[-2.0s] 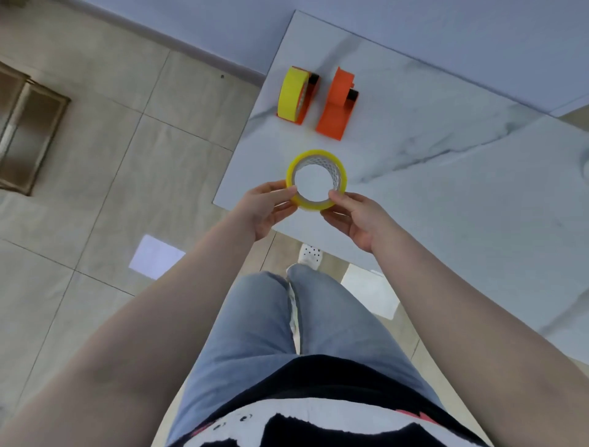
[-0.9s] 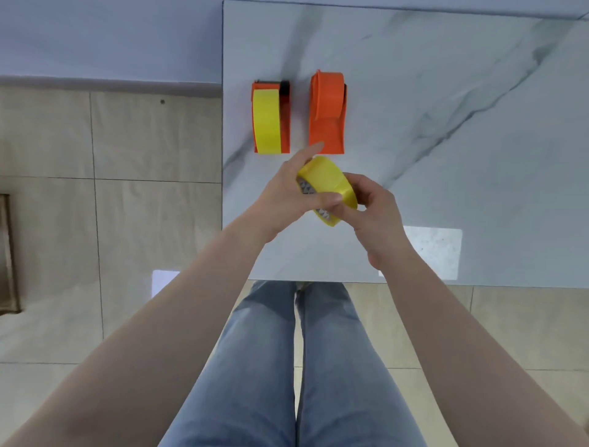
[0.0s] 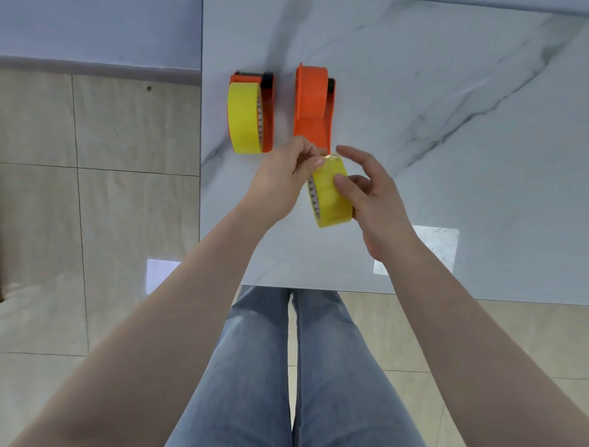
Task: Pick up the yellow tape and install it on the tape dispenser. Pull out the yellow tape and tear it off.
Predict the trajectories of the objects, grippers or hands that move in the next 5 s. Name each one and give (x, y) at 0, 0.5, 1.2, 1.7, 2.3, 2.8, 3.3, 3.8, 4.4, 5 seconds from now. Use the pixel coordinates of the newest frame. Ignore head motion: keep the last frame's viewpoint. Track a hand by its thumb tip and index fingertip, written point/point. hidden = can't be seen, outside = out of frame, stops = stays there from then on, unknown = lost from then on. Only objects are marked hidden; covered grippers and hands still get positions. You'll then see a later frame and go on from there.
yellow tape roll: (329, 192) (335, 186) (352, 146) (346, 93) (323, 96) (316, 97) (317, 114) (310, 133) (311, 133) (306, 128)
orange tape dispenser: (314, 107) (314, 107) (314, 107) (313, 110) (311, 119) (312, 122) (311, 123) (317, 119) (315, 120) (309, 118)
left hand: (319, 159)/(316, 163) (332, 144)/(329, 153) (335, 125)/(326, 113) (304, 85)/(293, 66) (303, 88)/(297, 72) (320, 94)/(301, 78) (316, 112)/(318, 122) (308, 133)/(311, 137) (310, 128)/(315, 135) (305, 111)/(310, 127)
right hand: (332, 176)/(336, 149) (341, 164)/(342, 152) (364, 126)/(371, 114) (357, 67)/(363, 56) (329, 63)/(334, 57) (320, 65)/(333, 47) (322, 101)/(330, 82) (311, 134)/(325, 113) (317, 113)/(319, 113) (310, 107)/(305, 103)

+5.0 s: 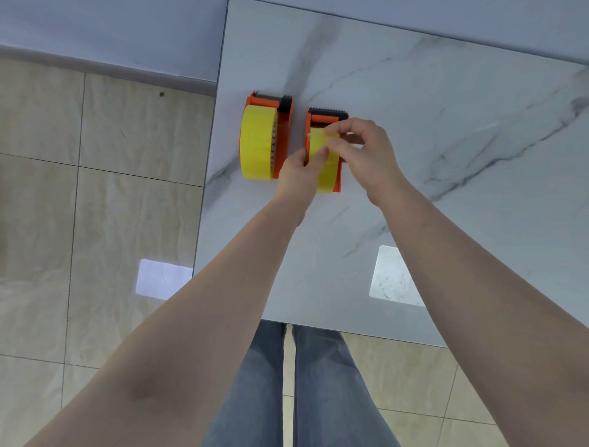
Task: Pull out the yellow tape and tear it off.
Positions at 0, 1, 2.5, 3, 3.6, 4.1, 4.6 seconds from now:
yellow tape roll: (323, 160) (325, 180) (326, 186) (322, 188) stops
orange tape dispenser: (326, 147) (323, 162) stops
left hand: (324, 144)/(328, 159) (324, 158)/(326, 167) (345, 182)/(328, 179) (343, 186)/(322, 181) (331, 175)/(326, 185) (314, 159)/(321, 173) (337, 179)/(327, 184)
right hand: (330, 140)/(325, 135) (331, 155)/(332, 148) (348, 140)/(352, 144) (343, 139)/(345, 141) (340, 130)/(344, 137) (337, 120)/(335, 128) (351, 106)/(349, 112)

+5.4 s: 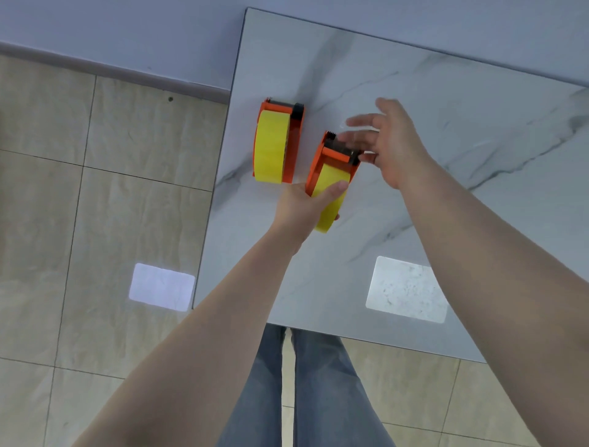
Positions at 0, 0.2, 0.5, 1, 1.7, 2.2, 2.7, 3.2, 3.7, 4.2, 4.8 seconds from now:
yellow tape roll: (329, 197) (331, 198) (328, 205) (338, 205) (346, 203) (345, 211) (343, 196) (338, 196) (327, 196) (328, 196) (332, 199)
orange tape dispenser: (333, 170) (335, 170) (334, 177) (341, 173) (350, 174) (352, 176) (350, 161) (345, 158) (343, 158) (338, 154) (345, 156)
left hand: (344, 179)/(335, 189) (347, 180)/(334, 193) (345, 186)/(334, 202) (353, 179)/(343, 195) (363, 169)/(346, 199) (372, 178)/(353, 205) (365, 165)/(343, 198) (366, 167)/(341, 190) (349, 154)/(325, 183) (346, 168)/(338, 186) (348, 169)/(341, 190)
right hand: (367, 106)/(347, 125) (347, 135)/(351, 134) (344, 147)/(344, 144) (352, 139)/(352, 136) (370, 127)/(371, 131) (375, 119)/(378, 121) (375, 95)/(375, 96) (366, 92)/(357, 108) (380, 76)/(367, 96) (361, 77)/(349, 95) (377, 75)/(364, 95)

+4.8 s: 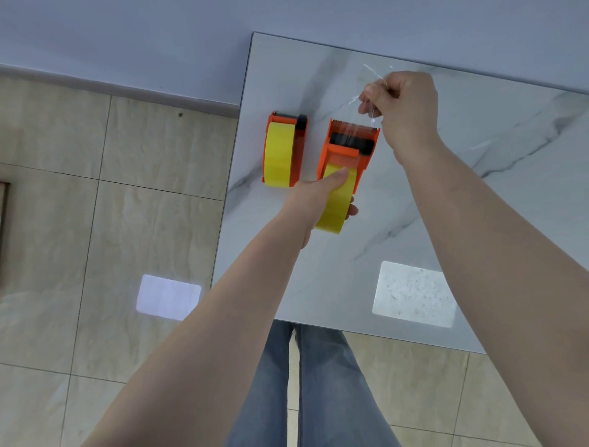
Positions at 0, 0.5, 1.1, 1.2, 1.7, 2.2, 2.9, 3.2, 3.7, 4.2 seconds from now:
yellow tape roll: (336, 198) (330, 201) (328, 208) (327, 209) (328, 212) (333, 207) (336, 206) (337, 204) (334, 206) (332, 203)
orange tape dispenser: (346, 159) (338, 163) (335, 171) (334, 172) (336, 174) (340, 168) (349, 168) (350, 164) (344, 166) (341, 162)
left hand: (349, 171)/(343, 190) (341, 172)/(334, 190) (338, 176)/(336, 199) (339, 176)/(336, 199) (335, 176)/(329, 202) (339, 167)/(335, 193) (362, 180)/(340, 197) (362, 187)/(345, 195) (347, 179)/(336, 194) (348, 183)/(341, 194)
right hand: (371, 89)/(360, 106) (365, 95)/(354, 108) (362, 125)/(348, 129) (367, 128)/(351, 126) (346, 143)/(351, 139) (352, 129)/(358, 130) (362, 126)/(371, 122) (368, 118)/(378, 112) (368, 102)/(378, 96) (365, 97)/(375, 87)

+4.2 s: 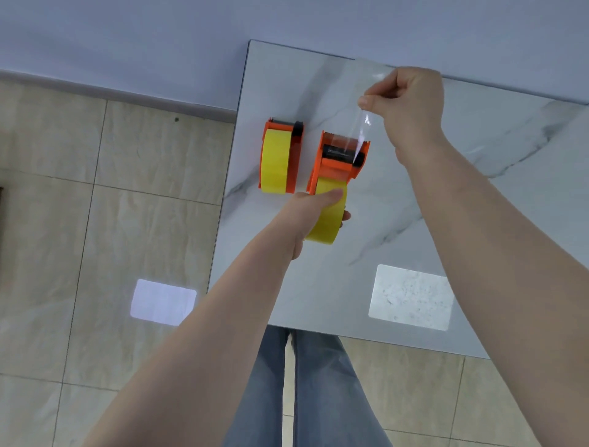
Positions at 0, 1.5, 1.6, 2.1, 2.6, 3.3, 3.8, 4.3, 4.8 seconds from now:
yellow tape roll: (328, 210) (331, 210) (330, 209) (319, 224) (313, 225) (329, 215) (322, 213) (322, 221) (331, 222)
orange tape dispenser: (337, 170) (350, 173) (350, 172) (340, 186) (337, 188) (346, 173) (340, 171) (339, 179) (355, 181)
left hand: (343, 190)/(336, 201) (336, 179)/(335, 199) (333, 171)/(330, 193) (321, 184)/(316, 207) (319, 183)/(311, 203) (338, 190)/(342, 204) (313, 180)/(324, 198) (320, 181)/(328, 206) (336, 184)/(329, 206)
right hand: (360, 107)/(369, 97) (377, 96)/(389, 88) (374, 94)/(386, 87) (363, 115)/(378, 105) (363, 123)/(378, 118) (389, 108)/(396, 100) (378, 95)/(384, 89) (366, 111)/(372, 104) (398, 113)/(409, 105)

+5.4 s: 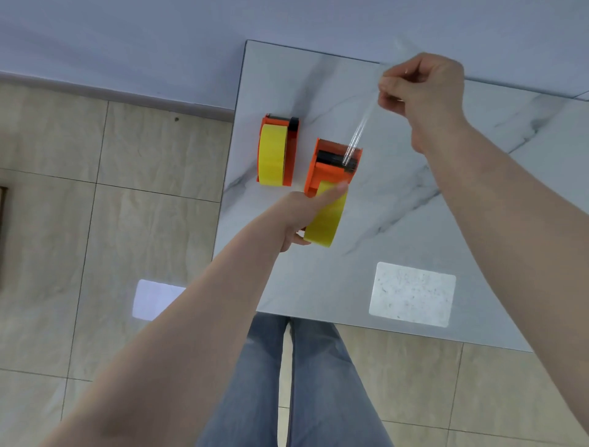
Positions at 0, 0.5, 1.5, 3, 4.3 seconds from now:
yellow tape roll: (326, 213) (325, 210) (322, 210) (313, 165) (299, 154)
orange tape dispenser: (331, 174) (337, 170) (331, 172) (343, 169) (331, 164)
left hand: (353, 182)/(329, 203) (341, 197)/(341, 213) (346, 202)/(332, 209) (339, 119)/(333, 156) (309, 94)/(319, 136)
right hand: (381, 90)/(392, 82) (364, 80)/(373, 71) (364, 71)/(368, 64) (339, 183)/(360, 170) (360, 161)/(401, 166)

